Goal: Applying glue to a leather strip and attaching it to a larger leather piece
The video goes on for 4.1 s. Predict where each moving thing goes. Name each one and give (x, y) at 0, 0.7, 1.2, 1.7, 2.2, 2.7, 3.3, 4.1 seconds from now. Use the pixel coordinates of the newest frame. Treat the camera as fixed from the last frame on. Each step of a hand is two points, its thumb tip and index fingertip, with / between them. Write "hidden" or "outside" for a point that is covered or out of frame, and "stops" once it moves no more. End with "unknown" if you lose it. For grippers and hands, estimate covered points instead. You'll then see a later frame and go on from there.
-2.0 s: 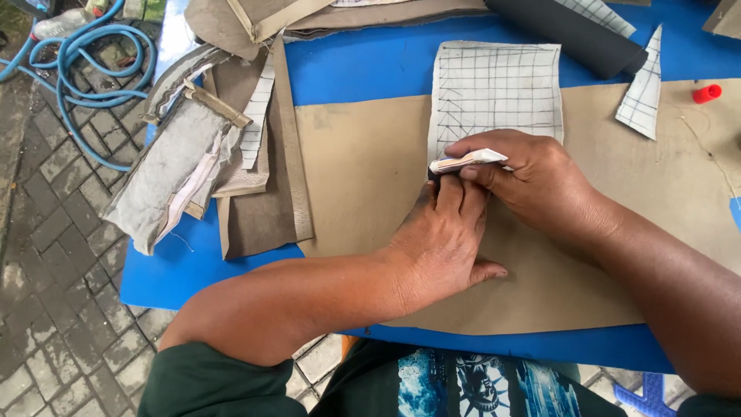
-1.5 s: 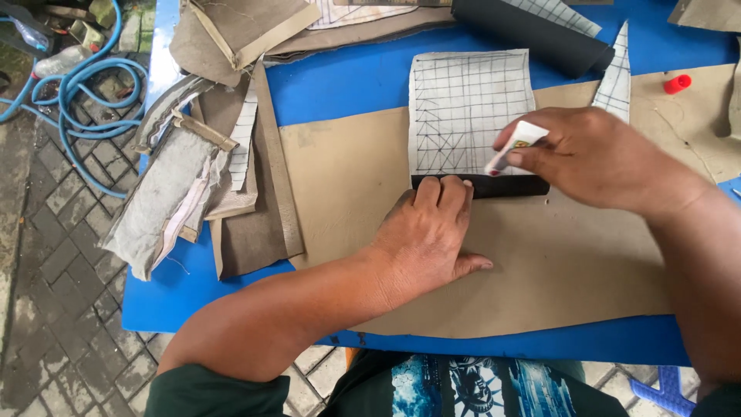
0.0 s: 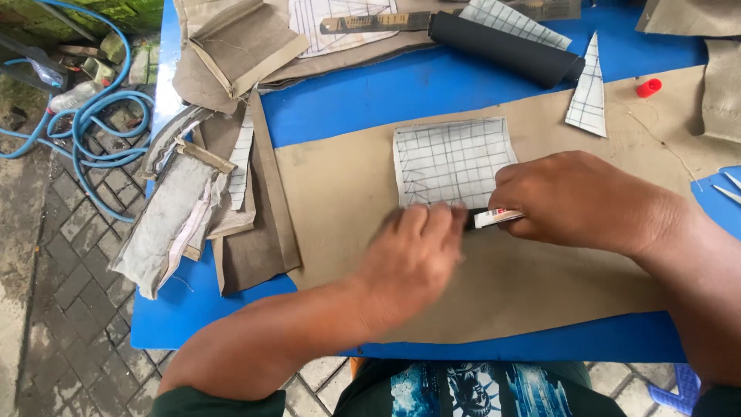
white glue tube: (496, 217) (436, 210) (546, 175) (509, 175) (504, 135) (429, 165) (522, 145) (528, 137)
black leather piece with white grid backing: (455, 171) (455, 164) (459, 174) (457, 163) (458, 164) (450, 159) (456, 165) (457, 148)
left hand: (461, 246)/(461, 205) (495, 316)/(462, 235) (474, 272)/(472, 216) (438, 199)/(463, 180) (479, 262)/(454, 193) (489, 283)/(448, 195) (478, 276)/(455, 204) (435, 181)/(449, 161)
right hand: (509, 225)/(517, 226) (431, 221)/(414, 205) (530, 190)/(527, 187) (499, 202)/(494, 187) (501, 154)/(487, 147) (417, 178)/(409, 168) (514, 160)/(515, 160) (504, 151)/(506, 144)

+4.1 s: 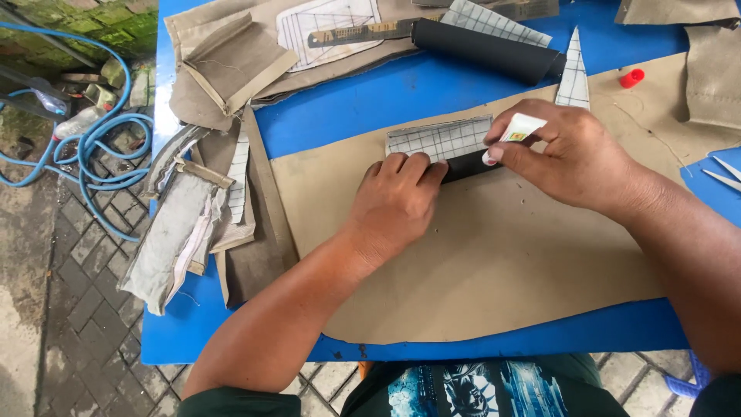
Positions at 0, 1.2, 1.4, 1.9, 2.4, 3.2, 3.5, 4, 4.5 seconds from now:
white glue tube: (514, 136) (419, 173) (481, 155) (498, 178) (518, 111) (464, 135) (501, 123) (456, 174) (469, 197)
black leather piece with white grid backing: (447, 151) (407, 183) (447, 183) (454, 172) (454, 168) (439, 170) (451, 170) (434, 177) (445, 188)
left hand: (427, 184)/(440, 164) (478, 292)/(461, 210) (482, 284)/(459, 210) (434, 202)/(461, 192) (465, 237)/(442, 176) (476, 261)/(442, 182) (477, 259)/(442, 180) (463, 257)/(441, 187) (442, 221)/(426, 218)
right hand: (491, 150)/(493, 143) (408, 193)/(401, 177) (468, 169)/(469, 169) (493, 188)/(488, 181) (497, 126)/(503, 131) (447, 155)/(449, 155) (503, 137)/(480, 130) (457, 171)/(475, 175) (455, 180)/(458, 185)

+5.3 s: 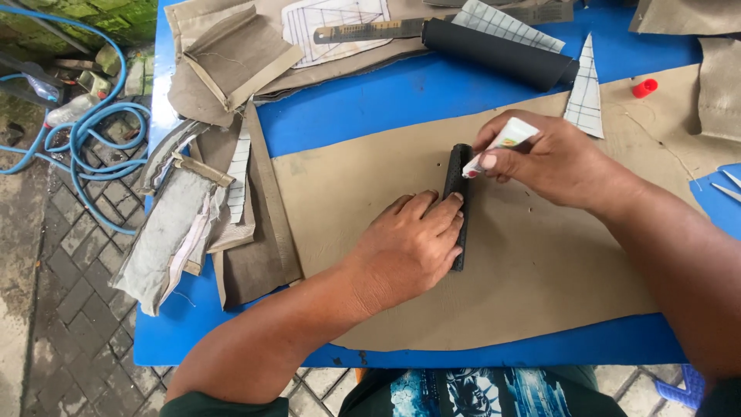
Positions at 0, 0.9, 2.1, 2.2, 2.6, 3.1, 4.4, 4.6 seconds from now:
white glue tube: (500, 145) (491, 146) (483, 185) (482, 201) (473, 220) (489, 182) (520, 161) (506, 133)
left hand: (458, 248)/(458, 214) (458, 248)/(454, 220) (458, 269)/(457, 192) (459, 270)/(455, 191) (460, 271)/(455, 184) (459, 271)/(457, 167) (463, 269)/(453, 159) (458, 231)/(419, 139)
right hand: (479, 158)/(476, 148) (469, 156)/(466, 147) (457, 197)/(456, 191) (453, 212)/(453, 208) (451, 234)/(445, 235) (461, 200)/(457, 194) (489, 180)/(485, 178) (489, 151)/(481, 149)

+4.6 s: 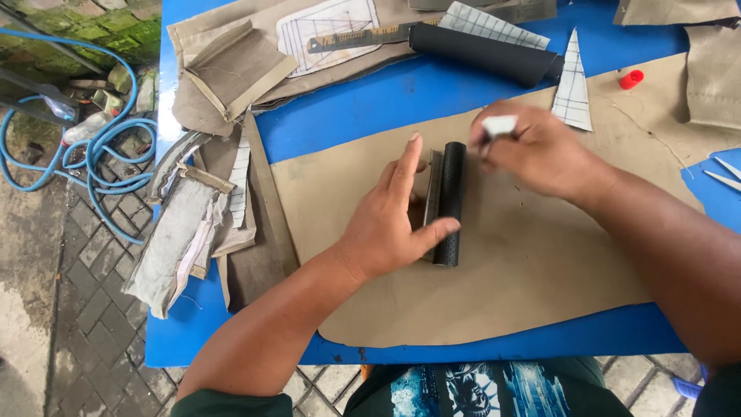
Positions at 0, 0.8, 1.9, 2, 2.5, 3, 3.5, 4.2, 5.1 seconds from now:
white glue tube: (498, 129) (470, 164) (476, 169) (478, 165) (474, 159) (521, 152) (504, 152) (513, 133) (427, 252)
black leather piece with white grid backing: (447, 203) (445, 197) (460, 171) (465, 168) (460, 173) (462, 173) (459, 168) (452, 161) (422, 169)
left hand: (454, 227)/(412, 138) (402, 219)/(375, 135) (412, 210)/(391, 165) (418, 217)/(413, 156) (398, 246)/(403, 242) (404, 227)/(398, 204) (417, 230)/(401, 205) (420, 207)/(410, 179) (396, 255)/(424, 221)
right hand: (482, 147)/(474, 146) (461, 199)/(447, 116) (479, 186)/(452, 162) (475, 187)/(451, 160) (471, 174)/(462, 150) (503, 165)/(548, 162) (504, 167)/(514, 158) (488, 145)/(496, 140) (419, 263)/(416, 250)

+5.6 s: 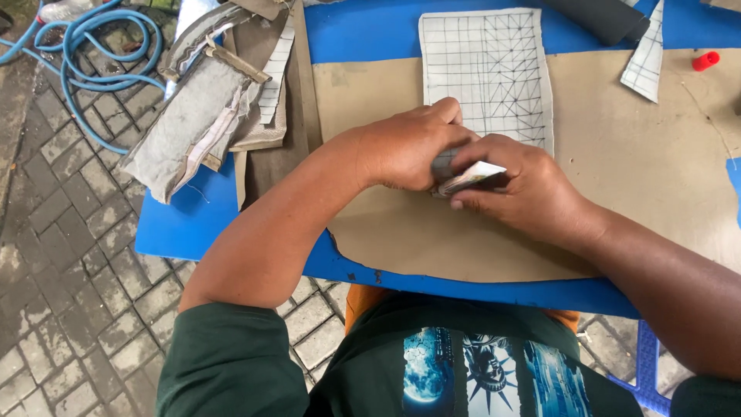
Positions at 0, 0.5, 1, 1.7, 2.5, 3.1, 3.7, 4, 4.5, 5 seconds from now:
white glue tube: (470, 177) (526, 166) (582, 140) (549, 134) (477, 146) (561, 124) (534, 126) (531, 148) (542, 145) (547, 100)
black leather piece with white grid backing: (486, 98) (488, 105) (489, 99) (488, 87) (487, 90) (489, 88) (483, 83) (485, 80) (498, 87) (497, 86)
left hand: (437, 188)/(463, 159) (430, 183)/(477, 143) (467, 227)/(471, 179) (455, 140)/(472, 134) (515, 276)/(491, 176) (511, 239)/(512, 159) (455, 140)/(455, 126) (453, 142)/(450, 152) (452, 145)/(461, 131) (490, 207)/(502, 148)
right hand: (447, 203)/(448, 170) (510, 187)/(503, 187) (569, 169)/(548, 175) (535, 163)/(547, 136) (468, 157)/(458, 140) (569, 146)/(558, 143) (525, 140)/(530, 126) (534, 153)/(521, 133) (534, 163)/(526, 141) (544, 125)/(540, 113)

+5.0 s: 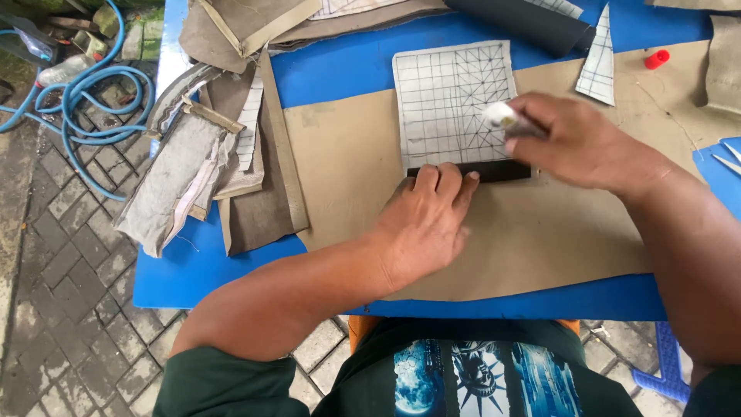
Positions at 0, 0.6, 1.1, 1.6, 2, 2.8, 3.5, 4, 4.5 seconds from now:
white glue tube: (509, 119) (432, 133) (540, 127) (528, 146) (516, 131) (418, 110) (515, 123) (511, 118) (520, 165)
black leather piece with white grid backing: (459, 114) (458, 104) (461, 115) (460, 109) (457, 105) (456, 92) (459, 99) (460, 89) (461, 132)
left hand: (469, 227)/(472, 171) (498, 271)/(466, 179) (494, 248)/(484, 166) (435, 178)/(467, 157) (459, 174)/(468, 146) (500, 248)/(458, 157) (456, 165)/(472, 141) (422, 131)/(435, 131) (502, 253)/(486, 177)
right hand: (510, 143)/(506, 132) (419, 149)/(414, 139) (526, 148)/(523, 142) (510, 168)/(508, 150) (504, 142)/(515, 123) (412, 119)/(404, 111) (497, 155)/(496, 123) (515, 123)/(501, 103) (517, 180)/(511, 158)

